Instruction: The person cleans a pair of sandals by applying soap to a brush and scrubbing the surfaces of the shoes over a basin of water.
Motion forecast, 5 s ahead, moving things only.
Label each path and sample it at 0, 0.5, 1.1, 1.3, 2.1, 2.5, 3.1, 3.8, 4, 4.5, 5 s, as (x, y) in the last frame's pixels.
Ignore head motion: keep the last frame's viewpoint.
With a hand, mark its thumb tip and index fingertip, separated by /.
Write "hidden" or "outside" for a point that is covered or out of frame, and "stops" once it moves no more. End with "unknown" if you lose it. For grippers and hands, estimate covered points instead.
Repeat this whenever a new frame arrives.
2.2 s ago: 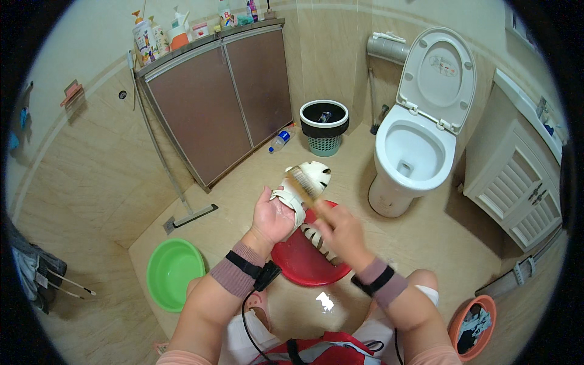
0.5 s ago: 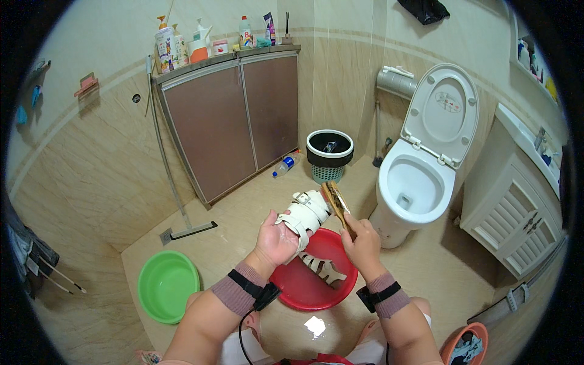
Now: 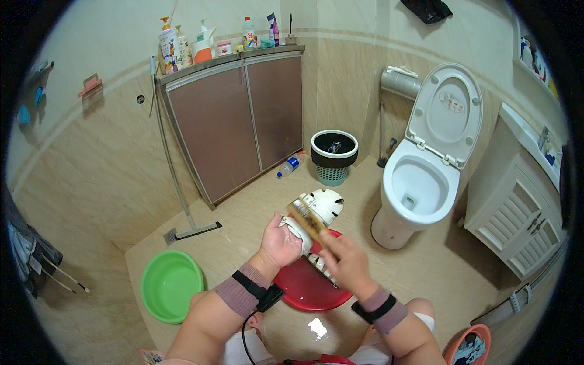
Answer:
white strappy sandal: (311, 215) (314, 214) (317, 215) (312, 215) (312, 210) (310, 212) (312, 215) (311, 213) (311, 210) (296, 179) (291, 187)
wooden scrub brush: (310, 222) (319, 214) (318, 217) (337, 208) (301, 226) (339, 204) (337, 203) (326, 206) (343, 198) (289, 183) (300, 182)
left hand: (277, 211)/(299, 207) (280, 210)/(304, 207) (283, 209)/(306, 206) (283, 208)/(309, 203) (279, 206)/(301, 202) (280, 206)/(303, 202) (281, 208)/(304, 205) (279, 207)/(299, 206) (278, 203)/(300, 201) (260, 174)/(285, 166) (256, 180)/(282, 173)
right hand: (329, 248)/(329, 230) (329, 249)/(330, 230) (329, 248)/(330, 231) (344, 235)/(347, 218) (317, 253)/(318, 234) (345, 232)/(348, 214) (339, 236)/(339, 218) (336, 240)/(337, 221) (347, 222)/(350, 205) (311, 213)/(306, 193) (321, 214)/(317, 195)

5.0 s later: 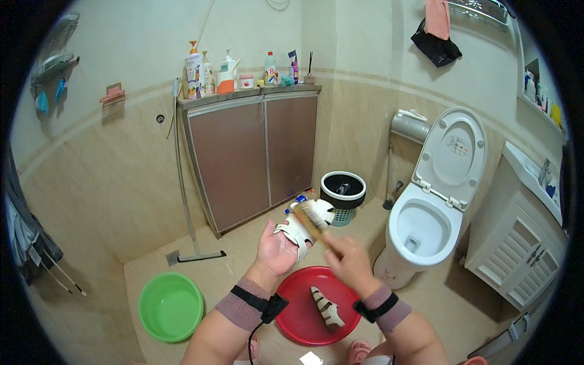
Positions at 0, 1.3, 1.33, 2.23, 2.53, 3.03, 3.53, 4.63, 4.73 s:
white strappy sandal: (302, 227) (302, 232) (303, 232) (303, 241) (306, 241) (305, 242) (312, 236) (296, 247) (295, 244)
wooden scrub brush: (311, 224) (337, 213) (337, 212) (315, 231) (304, 237) (337, 221) (314, 231) (325, 227) (302, 236)
left hand: (269, 218)/(294, 213) (287, 229)/(301, 226) (288, 228)/(302, 226) (278, 221)/(304, 218) (278, 222)/(305, 221) (270, 223)/(306, 224) (280, 225)/(311, 223) (314, 262)/(319, 250) (317, 262)/(322, 256)
right hand: (328, 254)/(326, 236) (344, 248)/(346, 227) (344, 247)/(347, 227) (334, 261)/(332, 241) (334, 262)/(332, 241) (342, 256)/(339, 237) (336, 262)/(333, 243) (335, 257)/(334, 236) (331, 262)/(329, 243)

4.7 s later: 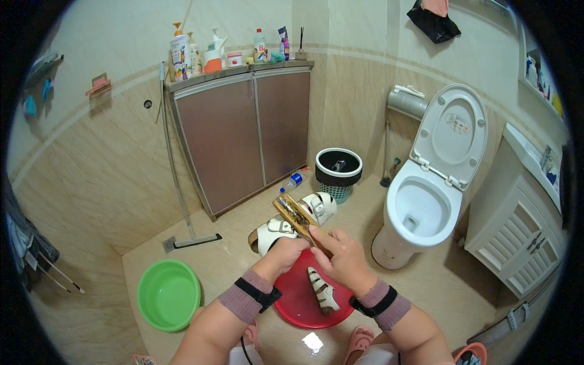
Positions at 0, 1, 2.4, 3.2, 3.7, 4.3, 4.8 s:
white strappy sandal: (290, 224) (292, 227) (337, 223) (316, 229) (314, 235) stops
wooden scrub brush: (297, 216) (336, 203) (387, 202) (345, 194) (310, 217) (309, 220) (342, 207)
left hand: (314, 243)/(319, 237) (314, 244)/(315, 242) (298, 223)/(316, 228) (303, 257)/(308, 223) (300, 257)/(308, 228) (294, 254)/(304, 226) (296, 257)/(308, 228)
right hand: (328, 244)/(326, 223) (337, 234)/(339, 213) (372, 212)/(376, 212) (350, 219)/(357, 200) (331, 239)/(334, 219) (332, 238)/(336, 221) (350, 227)/(353, 215)

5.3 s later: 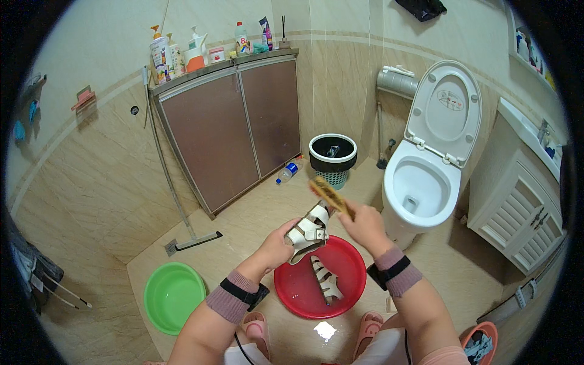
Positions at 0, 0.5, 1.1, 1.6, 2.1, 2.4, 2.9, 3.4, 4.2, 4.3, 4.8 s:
wooden scrub brush: (330, 196) (302, 215) (300, 216) (329, 201) (321, 201) (322, 202) (325, 203) (333, 198) (306, 212) (320, 204) (307, 213)
right hand: (333, 221)/(333, 207) (323, 233)/(325, 217) (322, 232)/(325, 215) (335, 224)/(338, 209) (332, 226)/(336, 211) (335, 223)/(336, 211) (337, 221)/(340, 209) (334, 221)/(336, 209) (328, 226)/(330, 212) stops

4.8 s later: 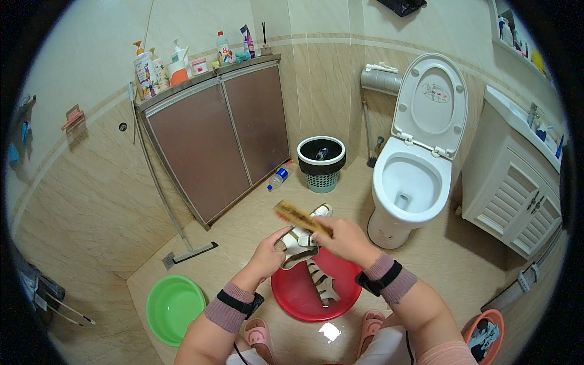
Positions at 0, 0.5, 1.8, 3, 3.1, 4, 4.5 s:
white strappy sandal: (302, 237) (308, 236) (306, 229) (290, 214) (289, 213) (286, 212) (295, 212)
wooden scrub brush: (300, 217) (337, 201) (305, 211) (313, 200) (309, 201) (307, 203) (335, 194)
left hand: (283, 255)/(293, 229) (286, 255)/(296, 228) (283, 250)/(292, 227) (273, 235)/(288, 225) (271, 236)/(285, 225) (272, 236)/(288, 225) (285, 240)/(296, 225)
right hand: (323, 228)/(322, 215) (336, 221)/(337, 212) (328, 224)/(330, 207) (328, 224)/(333, 204) (321, 227)/(326, 207) (325, 226)/(330, 202) (340, 209)/(341, 202)

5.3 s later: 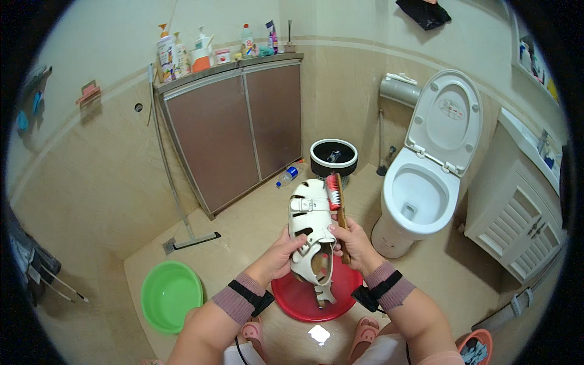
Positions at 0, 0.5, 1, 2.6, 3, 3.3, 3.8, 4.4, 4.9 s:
white strappy sandal: (311, 229) (300, 237) (293, 249) (301, 243) stops
wooden scrub brush: (339, 206) (324, 204) (307, 214) (328, 208) (303, 217) (305, 217) (313, 214) (320, 208) (306, 212)
left hand: (303, 233)/(306, 223) (293, 238)/(293, 233) (282, 244)/(284, 234) (288, 244)/(292, 234) stops
right hand: (331, 226)/(332, 219) (332, 228)/(338, 209) (322, 239)/(323, 216) (333, 228)/(334, 212) (323, 237)/(324, 219) (321, 238)/(321, 220) (329, 236)/(331, 216) (328, 235)/(330, 213) (318, 243)/(319, 221)

